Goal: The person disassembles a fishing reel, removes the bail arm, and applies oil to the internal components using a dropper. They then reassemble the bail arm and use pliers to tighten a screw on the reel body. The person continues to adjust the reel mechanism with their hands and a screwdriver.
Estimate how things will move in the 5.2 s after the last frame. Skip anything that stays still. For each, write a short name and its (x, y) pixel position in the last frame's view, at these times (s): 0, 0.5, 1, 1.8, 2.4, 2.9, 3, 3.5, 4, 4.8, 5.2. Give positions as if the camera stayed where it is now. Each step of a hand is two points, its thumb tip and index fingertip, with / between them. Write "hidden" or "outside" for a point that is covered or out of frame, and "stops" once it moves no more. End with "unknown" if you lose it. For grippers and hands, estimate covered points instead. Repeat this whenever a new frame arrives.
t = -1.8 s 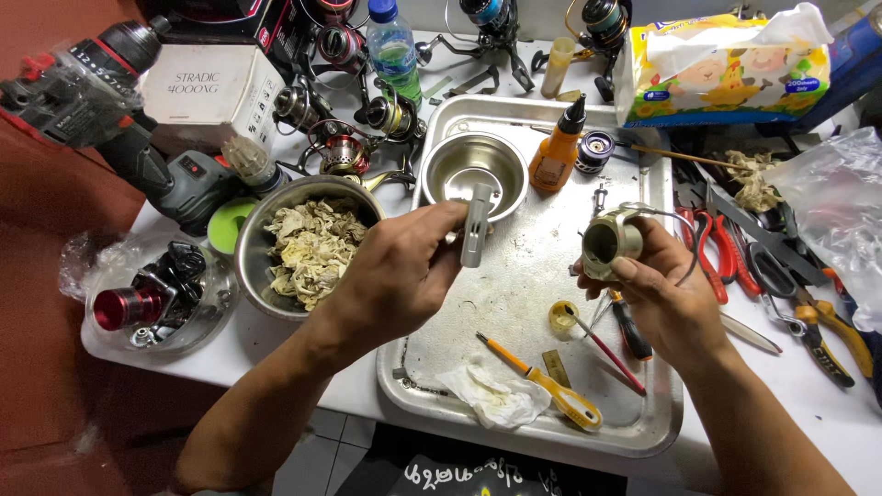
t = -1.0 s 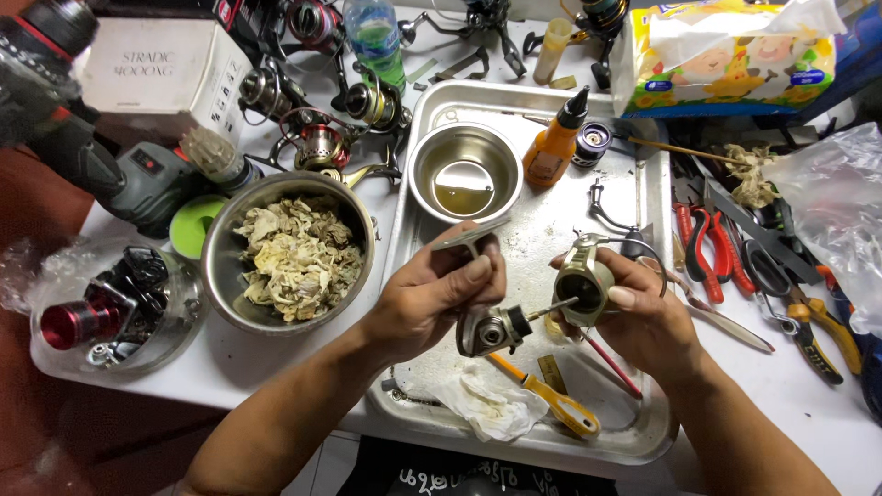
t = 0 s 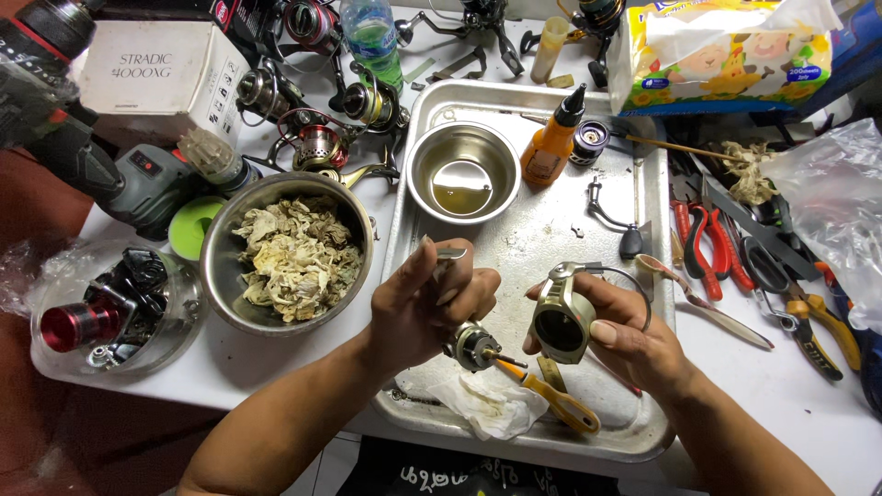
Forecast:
silver fishing reel body: (463, 320) (463, 317) (465, 316) (465, 305) (454, 311) (440, 319) (440, 327) (435, 304) (449, 329) (425, 310) (428, 307)
silver reel rotor with wire bail arm: (564, 321) (565, 315) (549, 312) (521, 325) (494, 352) (492, 319) (494, 319) (487, 323) (505, 310) (481, 312) (480, 316)
left hand: (422, 236)/(439, 291) (437, 237)/(456, 286) (465, 262)/(475, 296) (465, 269)/(479, 295) (446, 245)/(457, 293) (430, 319)/(464, 324) (443, 339)/(468, 324) (437, 265)/(462, 296) (473, 353)/(470, 329) (413, 307)/(437, 316) (440, 303)/(450, 316)
right hand: (597, 342)/(541, 296) (600, 330)/(537, 298) (571, 339)/(540, 291) (524, 376)/(521, 319) (503, 356)/(499, 338) (508, 339)/(507, 304) (505, 337)/(505, 310) (496, 354)/(502, 296) (494, 306)/(516, 328) (494, 342)/(501, 291) (499, 290)/(512, 330)

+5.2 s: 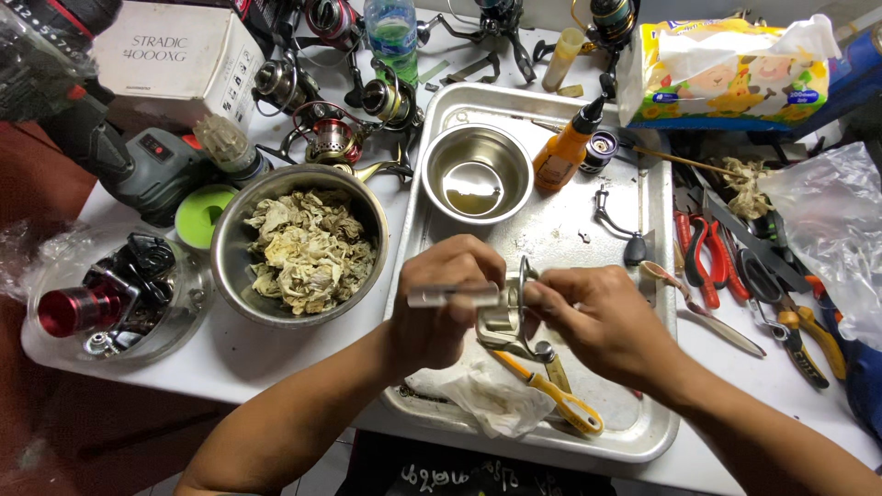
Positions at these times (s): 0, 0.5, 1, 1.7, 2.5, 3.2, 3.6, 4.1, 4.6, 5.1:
silver fishing reel body: (460, 299) (421, 251) (419, 253) (471, 237) (422, 162) (421, 137) (347, 145) (296, 149) (304, 157) (290, 152)
silver reel rotor with wire bail arm: (506, 311) (472, 263) (469, 261) (524, 263) (449, 200) (453, 200) (390, 209) (352, 201) (365, 208) (356, 203)
small steel bowl of oil: (477, 174) (477, 174) (477, 174) (477, 174) (477, 174) (477, 174) (477, 174) (472, 168) (484, 156) (493, 64)
left hand: (478, 294)/(477, 310) (371, 196)/(424, 245) (362, 198)/(415, 242) (449, 224)/(488, 234) (424, 186)/(446, 164) (415, 174)/(451, 163) (334, 183)/(387, 150) (302, 179)/(332, 144) (314, 186)/(338, 148) (306, 182)/(328, 142)
right hand: (522, 287)/(531, 327) (544, 352)/(546, 231) (549, 323)/(546, 330) (488, 300)/(506, 246) (597, 247)/(623, 198) (595, 230)/(602, 206) (489, 206)/(500, 208) (507, 184)/(515, 224) (520, 174)/(516, 201) (534, 95)/(522, 128)

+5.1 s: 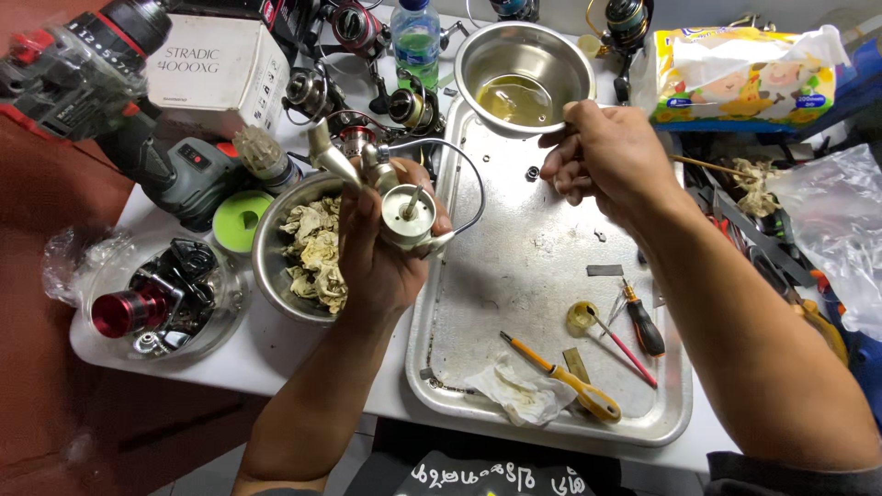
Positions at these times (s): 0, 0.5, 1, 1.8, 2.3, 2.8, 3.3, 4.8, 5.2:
silver fishing reel body: (350, 168) (342, 167) (343, 162) (346, 165) (336, 164) (345, 159) (345, 156) (475, 221) (473, 216)
silver reel rotor with wire bail arm: (408, 214) (402, 204) (407, 207) (407, 209) (396, 204) (395, 201) (396, 198) (506, 279) (504, 274)
small steel bowl of oil: (525, 77) (508, 101) (510, 96) (495, 146) (501, 193) (499, 249) stops
small metal nut: (485, 158) (485, 158) (485, 158) (485, 158) (485, 158) (485, 158) hidden (622, 267) hidden
left hand: (365, 196)/(382, 158) (359, 187)/(373, 149) (361, 188)/(376, 148) (366, 187)/(384, 152) (350, 182)/(368, 147) (360, 182)/(388, 149) (358, 181)/(386, 149) (488, 222)/(506, 235) (483, 218)/(499, 231)
right hand: (565, 107)/(552, 138) (536, 137)/(517, 160) (523, 134)/(503, 149) (516, 177)/(503, 196) (532, 220)/(519, 244) (535, 261)/(542, 302) (503, 160)/(513, 155) (637, 268)/(628, 254) (623, 277)/(616, 261)

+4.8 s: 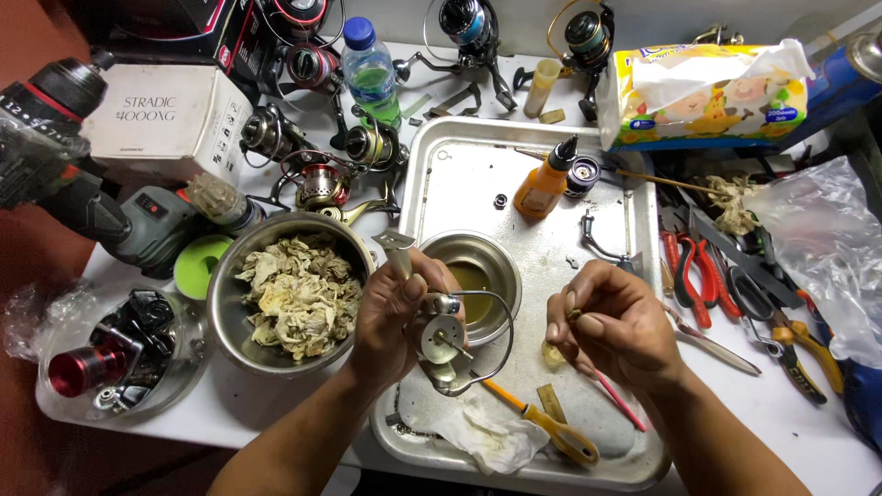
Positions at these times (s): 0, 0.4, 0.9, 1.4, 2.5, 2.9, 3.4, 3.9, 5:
silver fishing reel body: (408, 278) (406, 273) (411, 275) (409, 268) (440, 280) (486, 339) (487, 350) (463, 309) (458, 307)
silver reel rotor with wire bail arm: (442, 339) (440, 333) (447, 333) (444, 321) (465, 338) (477, 412) (479, 423) (493, 341) (501, 335)
small metal nut: (573, 314) hidden hidden hidden hidden (556, 328) (550, 314) (564, 336) (567, 338)
left hand: (418, 281)/(444, 289) (413, 276)/(437, 285) (424, 277)/(446, 283) (422, 270)/(443, 277) (452, 277)/(468, 288) (508, 348)/(540, 328) (508, 364)/(544, 318) (495, 319)/(510, 292) (500, 342)/(499, 293)
right hand: (582, 320)/(576, 303) (575, 323)/(568, 307) (563, 320)/(560, 314) (536, 338)/(531, 340) (552, 342)/(556, 317) (559, 336)/(557, 316) (554, 315)/(553, 301) (563, 338)/(564, 322) (563, 339)/(565, 328)

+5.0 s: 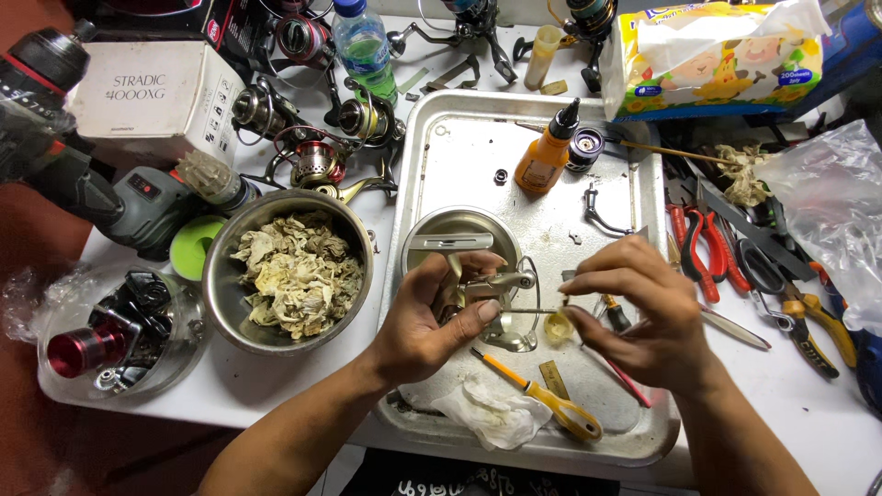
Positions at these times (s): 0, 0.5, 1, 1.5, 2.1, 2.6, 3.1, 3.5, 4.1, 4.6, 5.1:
silver fishing reel body: (453, 278) (468, 284) (477, 285) (480, 284) (483, 289) (480, 285) (478, 285) (480, 290) (481, 284) (481, 286) (482, 291)
silver reel rotor with wire bail arm: (498, 306) (508, 313) (516, 318) (516, 318) (520, 322) (516, 316) (511, 315) (516, 319) stops
left hand: (496, 313)/(495, 263) (508, 324)/(502, 284) (512, 331)/(507, 290) (512, 326)/(513, 280) (508, 332)/(507, 289) stops
right hand: (562, 309)/(564, 297) (528, 321)/(529, 311) (522, 322)/(525, 320) (523, 325)/(525, 325) (525, 328)/(533, 325) (529, 334)/(529, 326) (520, 326)/(538, 313) (526, 326)/(537, 318) (529, 338)/(528, 323) (521, 331)/(535, 321) (523, 327)/(541, 324)

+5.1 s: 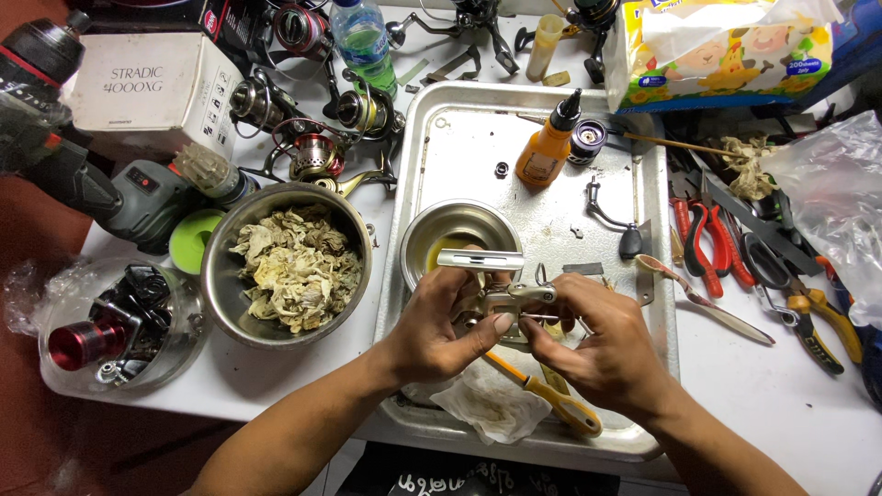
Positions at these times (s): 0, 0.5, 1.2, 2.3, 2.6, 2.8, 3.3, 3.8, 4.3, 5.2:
silver reel rotor with wire bail arm: (515, 313) (512, 311) (512, 310) (513, 312) (512, 312) (515, 313) (514, 313) (514, 312) (515, 313) (508, 337)
left hand: (504, 321)/(505, 277) (502, 319)/(502, 280) (500, 320)/(502, 276) (503, 320)/(501, 285) (502, 319)/(501, 284) (503, 321)/(502, 282) (503, 321)/(502, 279) (503, 319)/(502, 274) (503, 321)/(504, 275) (506, 316)/(526, 281)
right hand: (521, 322)/(540, 318) (527, 324)/(529, 315) (521, 324)/(527, 310) (523, 324)/(527, 318) (524, 331)/(538, 313) (526, 327)/(533, 319) (526, 326)/(531, 311) (530, 330)/(536, 314) (528, 324)/(534, 309) (529, 340)/(520, 330)

